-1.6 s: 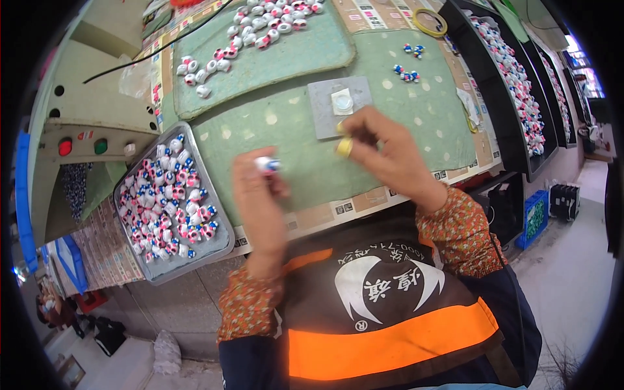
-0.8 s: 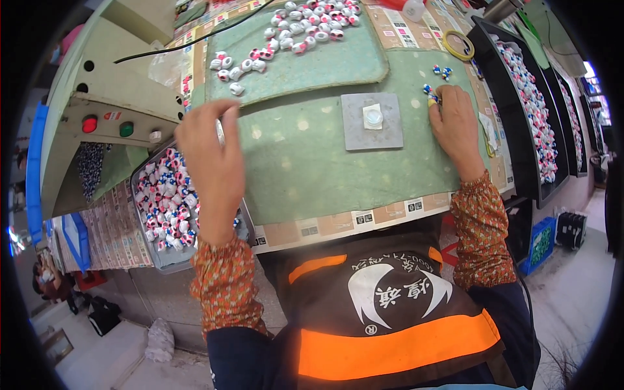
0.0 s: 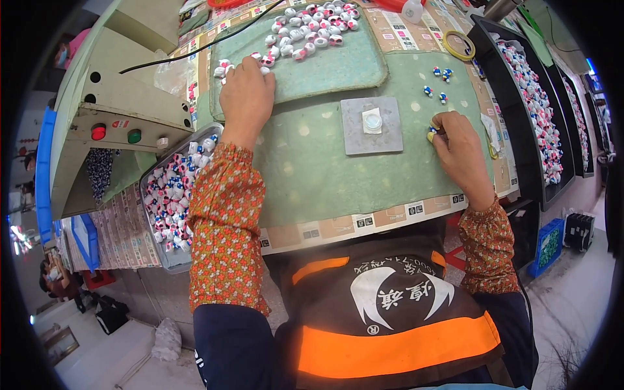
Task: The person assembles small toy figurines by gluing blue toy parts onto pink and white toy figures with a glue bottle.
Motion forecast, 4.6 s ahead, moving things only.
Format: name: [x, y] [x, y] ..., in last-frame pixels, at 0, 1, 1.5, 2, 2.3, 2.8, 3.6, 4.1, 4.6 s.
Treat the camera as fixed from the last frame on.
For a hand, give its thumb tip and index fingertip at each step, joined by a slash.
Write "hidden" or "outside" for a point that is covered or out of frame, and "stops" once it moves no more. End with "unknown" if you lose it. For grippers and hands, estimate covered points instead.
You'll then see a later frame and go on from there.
pink and white toy head: [263, 70] [283, 157] [296, 165] [306, 170] [308, 172] [307, 168] [324, 153] [335, 157] [328, 163]
small blue toy body: [433, 131] hidden hidden [431, 129] [430, 132] [426, 133] [405, 124] [366, 120] [363, 124]
left hand: [271, 76]/[256, 70] [271, 156]/[280, 143] [284, 164]/[294, 152] [302, 169]/[310, 160] [306, 169]/[314, 161] [302, 167]/[314, 159] [311, 152]/[332, 139] [319, 150]/[346, 144] [311, 155]/[339, 153]
right hand: [436, 137]/[438, 125] [415, 132]/[417, 122] [415, 127]/[417, 118] [433, 141]/[430, 128] [433, 138]/[431, 126] [433, 142]/[431, 127] [417, 127]/[418, 116] [386, 120]/[381, 112] [385, 119]/[382, 110]

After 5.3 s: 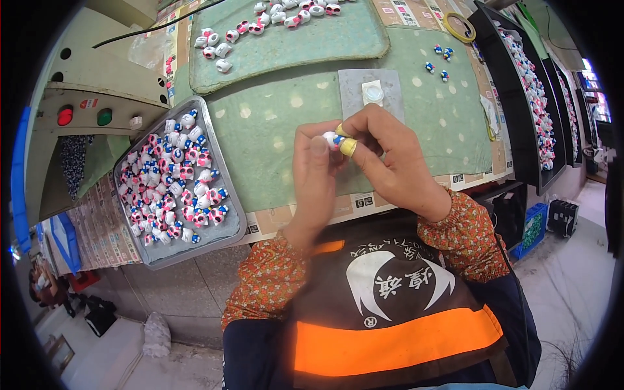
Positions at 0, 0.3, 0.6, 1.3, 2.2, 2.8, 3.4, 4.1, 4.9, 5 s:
pink and white toy head: [223, 65] [223, 65] [223, 65] [223, 65] [223, 65] [221, 57] [291, 137] [323, 135] [320, 155] [319, 157]
small blue toy body: [429, 67] [429, 67] [429, 67] [429, 67] [427, 74] [420, 83] [374, 94] [357, 116] [328, 155] [326, 160]
left hand: [313, 136]/[333, 125] [323, 137]/[337, 128] [319, 136]/[337, 138] [311, 137]/[327, 138] [186, 98]/[184, 95] [232, 58]/[228, 57] [279, 135]/[298, 120] [305, 128]/[336, 120] [308, 156]/[325, 154] [305, 154]/[324, 157]
right hand: [350, 145]/[351, 133] [355, 146]/[355, 138] [354, 153]/[356, 147] [343, 158]/[347, 146] [432, 78]/[432, 70] [425, 90]/[427, 83] [387, 96]/[385, 89] [368, 121]/[368, 111] [329, 165]/[336, 161] [331, 167]/[337, 162]

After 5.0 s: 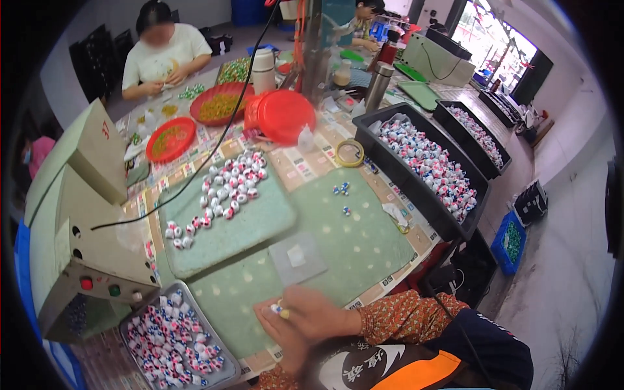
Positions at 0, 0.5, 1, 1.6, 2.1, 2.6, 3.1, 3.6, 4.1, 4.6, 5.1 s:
pink and white toy head: [275, 308] [276, 303] [219, 310] hidden hidden hidden hidden hidden hidden hidden hidden
pink and white toy head: [231, 211] [231, 211] [231, 211] [231, 211] [231, 211] [231, 211] [231, 211] [231, 211] [229, 218] [232, 214] [244, 244]
small blue toy body: [280, 309] [282, 305] [226, 313] hidden hidden hidden hidden hidden hidden hidden hidden
small blue toy body: [346, 211] [346, 211] [346, 211] [346, 211] [346, 204] [350, 217] [350, 223] [349, 228] [342, 230] [334, 232] [326, 234]
left hand: [264, 309]/[280, 307] [262, 304]/[279, 302] [202, 306]/[216, 303] [150, 322]/[146, 315] [169, 281]/[174, 275] [192, 225]/[191, 221] [209, 222]/[199, 216] [213, 219]/[206, 220] [222, 229]/[216, 220] [239, 212]/[222, 211] [240, 243]/[243, 230]
right hand: [285, 313]/[288, 308] [282, 309]/[286, 303] [276, 298]/[281, 287] [365, 208]/[365, 203] [355, 199]/[352, 194] [356, 217]/[355, 210] [357, 225]/[353, 218] [355, 230]/[351, 221] [355, 232]/[347, 222] [354, 230]/[350, 222] [332, 236]/[330, 228]

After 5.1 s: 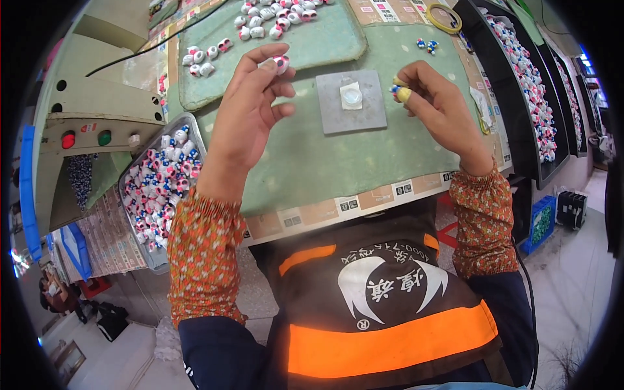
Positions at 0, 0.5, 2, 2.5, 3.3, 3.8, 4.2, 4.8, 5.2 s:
pink and white toy head: [279, 64] [263, 146] [303, 165] [304, 160] hidden hidden hidden hidden hidden
pink and white toy head: [276, 31] [276, 31] [276, 31] [276, 31] [276, 31] [276, 31] [281, 31] [254, 84] [272, 136]
small blue toy body: [395, 90] [353, 94] [318, 163] [319, 158] hidden hidden hidden hidden hidden
small blue toy body: [421, 44] [421, 44] [421, 44] [421, 44] [420, 44] [416, 61] [411, 80] [404, 83] [406, 97]
left hand: [274, 66]/[283, 53] [256, 140]/[282, 124] [292, 162]/[313, 153] [299, 159]/[314, 150] [152, 165]/[151, 161] [211, 58]/[214, 60] [284, 30]/[264, 34] [246, 84]/[256, 78] [261, 137]/[280, 117]
right hand: [403, 93]/[402, 84] [366, 94]/[362, 86] [326, 169]/[329, 161] [326, 164]/[329, 155] [429, 43]/[424, 34] [430, 50]/[424, 42] [413, 81]/[416, 69] [416, 79]/[408, 71] [412, 98]/[410, 89]

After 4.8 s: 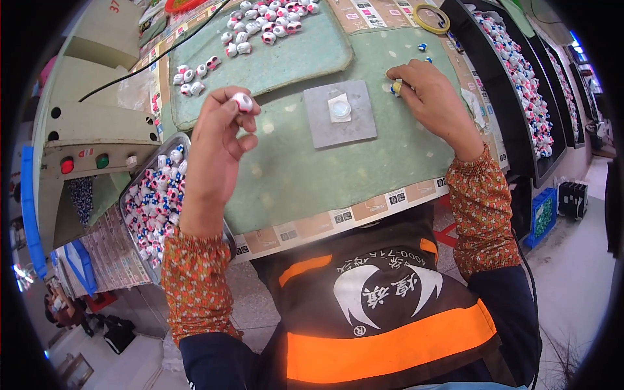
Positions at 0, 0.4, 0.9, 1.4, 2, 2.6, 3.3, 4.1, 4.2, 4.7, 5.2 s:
pink and white toy head: [242, 102] [262, 153] [279, 160] [299, 155] [306, 157] [301, 161] [304, 176] [152, 187] hidden hidden hidden
small blue toy body: [394, 89] [394, 104] [394, 104] [337, 109] [331, 109] [302, 161] [300, 181] [160, 182] hidden hidden hidden
left hand: [234, 103]/[244, 95] [252, 154]/[270, 132] [269, 160]/[286, 141] [295, 155]/[310, 140] [287, 150]/[317, 142] [280, 156]/[308, 148] [289, 175]/[309, 166] [142, 186]/[153, 178] [140, 190]/[146, 185] [181, 92]/[178, 93] [197, 85]/[189, 85]
right hand: [406, 84]/[398, 76] [403, 103]/[400, 94] [404, 103]/[401, 93] [357, 104]/[352, 96] [357, 104]/[351, 97] [330, 153]/[328, 146] [321, 179]/[323, 173] [436, 61]/[437, 57] [434, 55]/[439, 56] [423, 61]/[434, 60] [430, 60]/[434, 58]

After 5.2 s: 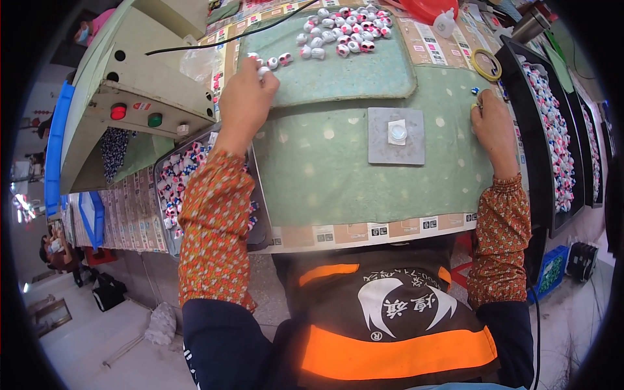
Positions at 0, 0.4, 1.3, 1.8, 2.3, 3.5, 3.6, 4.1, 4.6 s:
pink and white toy head: [263, 73] [277, 121] [356, 168] [359, 167] [359, 172] [342, 175] [308, 169] hidden hidden
small blue toy body: [477, 105] [454, 109] [396, 131] [366, 171] [362, 173] [351, 178] [318, 171] hidden hidden
left hand: [267, 75]/[258, 73] [266, 118]/[288, 106] [340, 164]/[366, 156] [342, 163]/[365, 157] [343, 164]/[359, 171] [327, 164]/[345, 172] [293, 154]/[314, 163] [208, 146]/[207, 144] [316, 49]/[308, 44]
right hand: [479, 104]/[483, 103] [461, 111]/[463, 107] [413, 131]/[409, 123] [381, 171]/[380, 161] [378, 178]/[376, 168] [373, 178]/[377, 171] [406, 146]/[406, 140] [474, 92]/[476, 83] [474, 101]/[478, 96]

